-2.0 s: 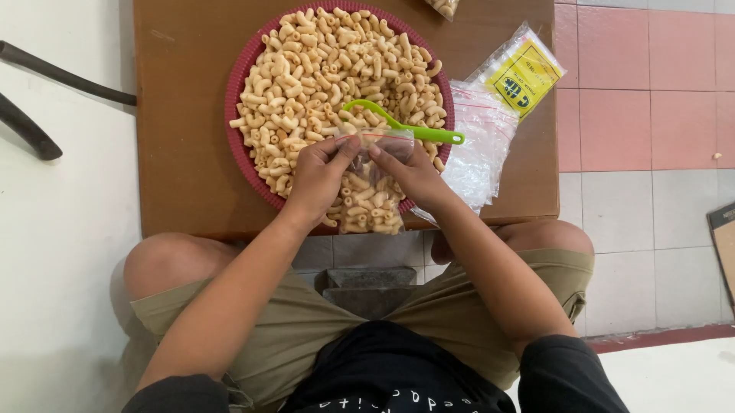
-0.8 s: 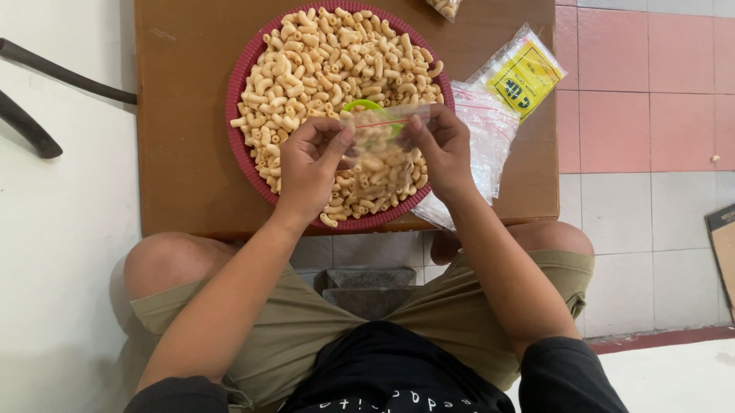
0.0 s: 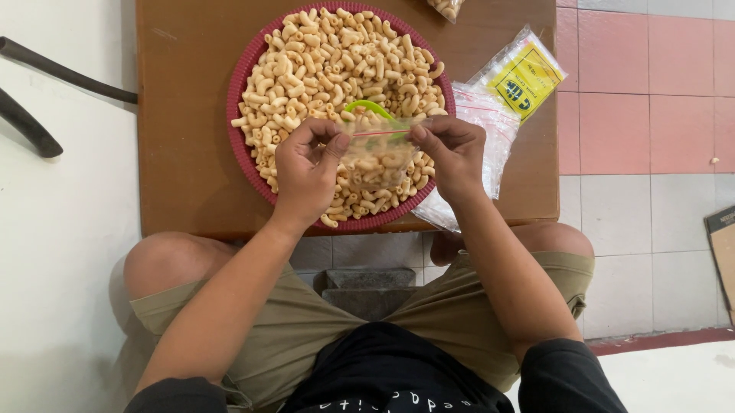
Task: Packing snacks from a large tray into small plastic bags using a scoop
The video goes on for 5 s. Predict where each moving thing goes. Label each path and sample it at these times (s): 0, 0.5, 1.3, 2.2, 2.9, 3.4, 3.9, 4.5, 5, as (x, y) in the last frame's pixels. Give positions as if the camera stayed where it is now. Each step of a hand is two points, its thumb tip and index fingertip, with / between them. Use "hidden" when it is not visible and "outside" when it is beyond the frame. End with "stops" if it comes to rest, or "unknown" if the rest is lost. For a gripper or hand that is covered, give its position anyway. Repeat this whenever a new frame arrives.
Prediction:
clear zip bag of snacks: (378, 155) (380, 155) (381, 163) (379, 161) (372, 146) (380, 116) (376, 115) (371, 112) (364, 110)
left hand: (345, 130)/(341, 137) (366, 145)/(354, 138) (375, 154)/(369, 150) (362, 143)/(355, 150) (333, 122)/(332, 126) (386, 170)/(372, 140) (383, 171)/(366, 123) (374, 154)/(360, 130) (375, 160)/(360, 121)
right hand: (415, 130)/(416, 130) (407, 135)/(410, 137) (385, 152)/(389, 150) (402, 150)/(411, 148) (377, 190)/(376, 123) (376, 168)/(378, 138) (382, 154)/(380, 143) (369, 170)/(373, 136) (372, 169)/(377, 130)

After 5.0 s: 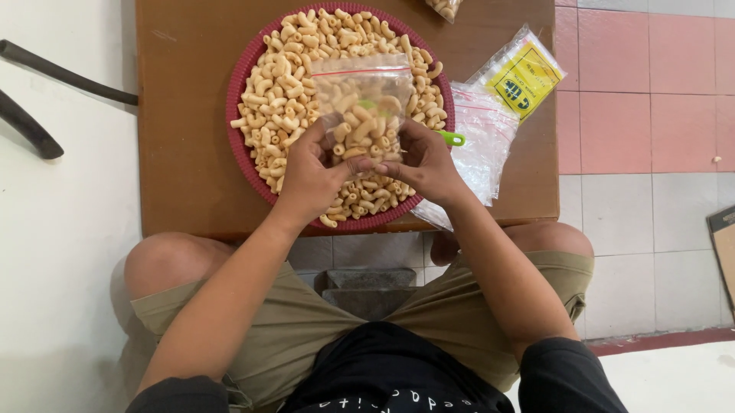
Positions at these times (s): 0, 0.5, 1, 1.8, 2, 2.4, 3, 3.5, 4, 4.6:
clear zip bag of snacks: (363, 110) (356, 104) (346, 105) (475, 24) stops
small clear zip bag: hidden hidden hidden hidden hidden hidden hidden (477, 145) (486, 134) (432, 181)
left hand: (373, 160)/(358, 121) (362, 148)/(349, 121) (368, 151)/(342, 116) (371, 151)/(366, 137) (375, 155)/(370, 142) (392, 172)/(385, 148) (409, 197)/(409, 159) (408, 196)/(407, 162) (407, 193)/(407, 161) (404, 177)/(401, 153)
right hand: (370, 169)/(375, 130) (369, 163)/(378, 116) (376, 157)/(388, 107) (379, 147)/(375, 133) (379, 153)/(373, 138) (390, 155)/(385, 135) (475, 141)/(489, 133) (481, 151)/(500, 131) (530, 125)/(525, 106) (456, 173)/(429, 156)

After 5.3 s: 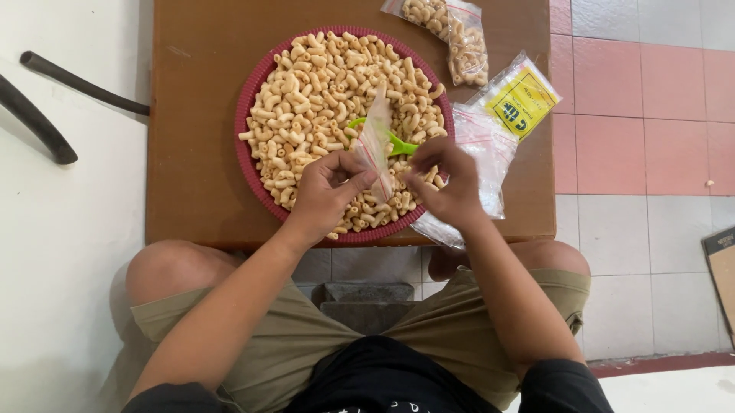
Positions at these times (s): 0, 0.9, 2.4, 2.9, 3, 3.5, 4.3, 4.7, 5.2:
small clear zip bag: (374, 143) (376, 159) (396, 169) (395, 205) (387, 195) (374, 184) (383, 179) (376, 191) (375, 179)
left hand: (376, 175)/(366, 173) (375, 179)/(372, 172) (392, 197)/(394, 178) (403, 198)/(405, 170) (401, 199)/(389, 162) (395, 195)/(380, 154) (401, 200)/(391, 150) (386, 206)/(395, 158) (395, 191)/(383, 147)
right hand: (400, 174)/(412, 157) (379, 182)/(380, 177) (406, 155)/(419, 153) (388, 180)/(402, 138) (399, 178)/(415, 130) (380, 203)/(388, 198) (386, 190)/(388, 191) (374, 210)/(381, 207) (404, 186)/(402, 180)

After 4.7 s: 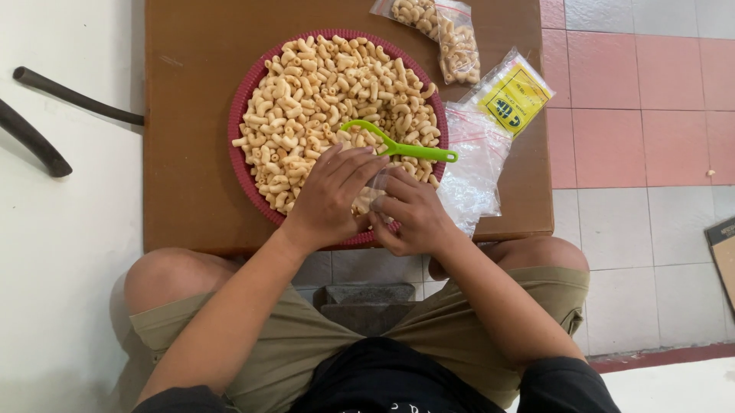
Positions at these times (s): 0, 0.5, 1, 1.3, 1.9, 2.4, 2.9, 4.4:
small clear zip bag: (370, 193) (368, 181) (337, 153) (333, 151) (335, 152) (335, 153) (348, 162) (328, 148)
green plastic scoop: (394, 147) (394, 147) (394, 148) (393, 139) (419, 128) (424, 134) (438, 117) (408, 140)
left hand: (381, 207)/(388, 160) (389, 193)/(374, 149) (366, 168)/(323, 121) (363, 166)/(319, 121) (366, 170)/(321, 122) (367, 170)/(322, 119) (375, 181)/(337, 125) (360, 161)/(310, 113)
right hand: (368, 212)/(375, 209) (397, 187)/(395, 182) (428, 165)/(435, 145) (423, 142)/(432, 131) (464, 117)/(466, 114) (482, 110)/(477, 115) (523, 113)/(510, 113) (460, 119)/(458, 122)

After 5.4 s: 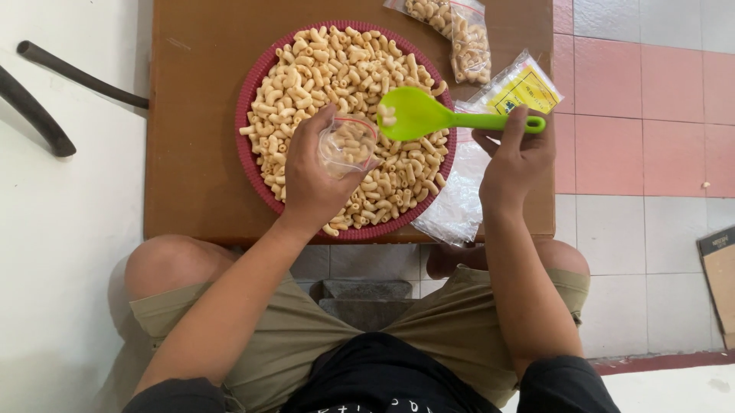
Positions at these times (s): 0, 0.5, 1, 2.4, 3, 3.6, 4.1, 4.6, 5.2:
green plastic scoop: (448, 118) (432, 135) (420, 132) (419, 125) (416, 130) (420, 133) (456, 110) (458, 105) (415, 134)
left hand: (378, 163)/(332, 106) (383, 169)/(342, 116) (370, 154)/(327, 108) (370, 155)/(329, 110) (368, 153)/(326, 108) (369, 153)/(328, 108) (375, 162)/(333, 112) (370, 155)/(331, 110) (363, 151)/(323, 108)
right hand: (524, 109)/(511, 111) (508, 173)/(511, 154) (463, 123)/(466, 122) (467, 115)/(464, 115) (465, 118)/(465, 115) (477, 113)/(470, 117) (552, 116)/(537, 113) (548, 138)/(545, 122) (461, 114)/(463, 114)

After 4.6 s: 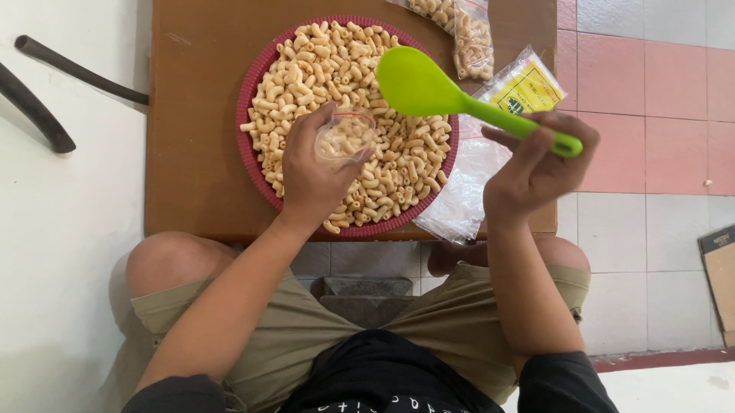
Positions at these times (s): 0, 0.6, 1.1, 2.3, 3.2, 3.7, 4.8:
small clear zip bag: (346, 139) (337, 136) (336, 136) (346, 140) (338, 137) (337, 136) (325, 129)
green plastic scoop: (462, 102) (417, 131) (419, 131) (467, 103) (414, 129) (412, 139) (393, 138)
left hand: (372, 152)/(332, 106) (365, 148)/(325, 105) (365, 149)/(324, 104) (374, 157)/(332, 108) (367, 150)/(324, 101) (366, 150)/(324, 102) (357, 142)/(311, 95)
right hand: (552, 136)/(550, 119) (464, 111)/(466, 111) (470, 110)/(469, 110) (556, 102)/(541, 101) (457, 112)/(460, 111) (458, 125)/(460, 123) (444, 120)/(440, 121)

